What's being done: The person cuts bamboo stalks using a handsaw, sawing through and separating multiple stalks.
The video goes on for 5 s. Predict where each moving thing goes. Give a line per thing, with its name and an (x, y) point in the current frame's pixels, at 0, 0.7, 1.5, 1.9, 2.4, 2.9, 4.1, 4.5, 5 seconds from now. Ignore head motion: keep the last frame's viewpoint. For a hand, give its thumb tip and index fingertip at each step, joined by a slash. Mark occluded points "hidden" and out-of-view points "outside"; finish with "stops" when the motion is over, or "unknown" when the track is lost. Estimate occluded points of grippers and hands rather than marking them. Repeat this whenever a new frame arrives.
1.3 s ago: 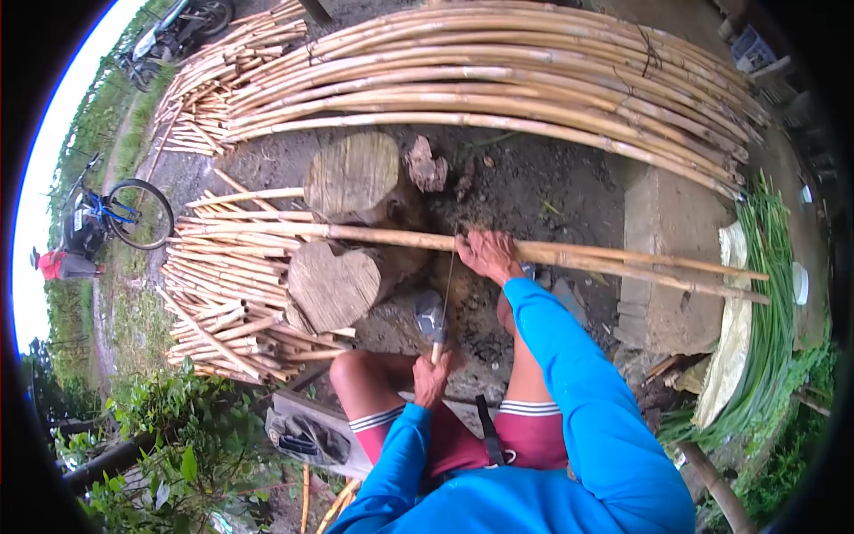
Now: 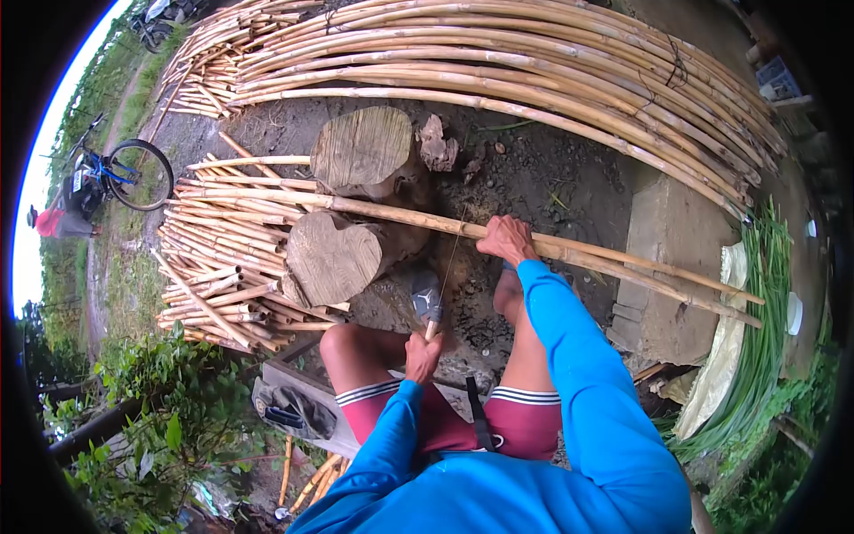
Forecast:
handsaw with wooden handle: (440, 294) (455, 248) (454, 254) (454, 249) (443, 291) (452, 262) (456, 247) (452, 255) (441, 287)
left hand: (443, 329)/(432, 334) (456, 288)/(447, 297) (452, 299)/(444, 305) (453, 295)/(446, 299) (445, 328)/(442, 330) (450, 299)/(445, 310) (449, 304)/(442, 297) (446, 314)/(445, 310) (439, 334)/(433, 334)

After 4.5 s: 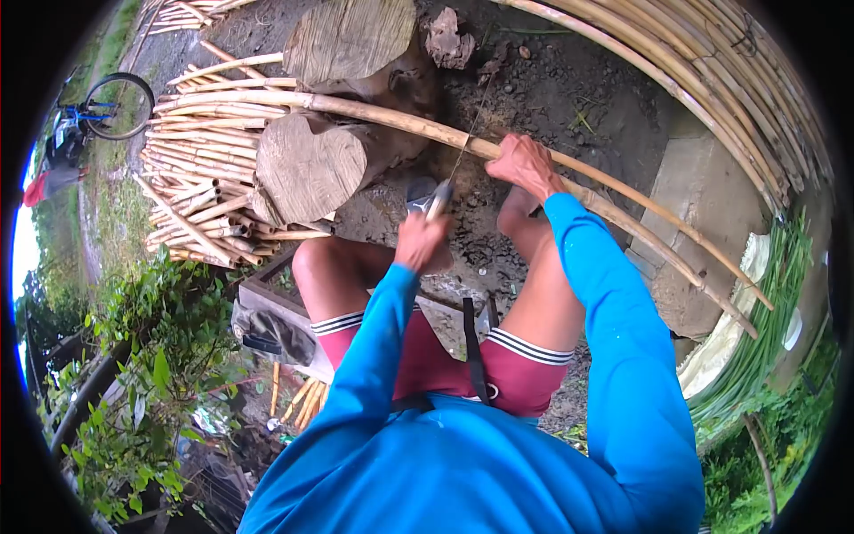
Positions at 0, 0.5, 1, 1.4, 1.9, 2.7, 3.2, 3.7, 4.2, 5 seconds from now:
handsaw with wooden handle: (455, 168) (438, 205) (460, 159) (462, 153) (441, 195) (440, 211) (431, 224) (446, 186) (462, 155) (459, 159)
left hand: (440, 238)/(440, 233) (430, 262)/(424, 259) (438, 238)/(433, 233) (443, 222)/(437, 218) (430, 256)/(424, 256) (429, 275)/(417, 280) (420, 281)/(413, 285) (437, 238)/(426, 245) (448, 211)/(441, 217) (444, 216)/(434, 223)
right hand: (499, 162)/(507, 155) (497, 162)/(506, 158) (497, 164)/(507, 155) (496, 160)/(504, 156) (498, 163)/(506, 158) (495, 163)/(508, 155) (514, 170)/(524, 163) stops

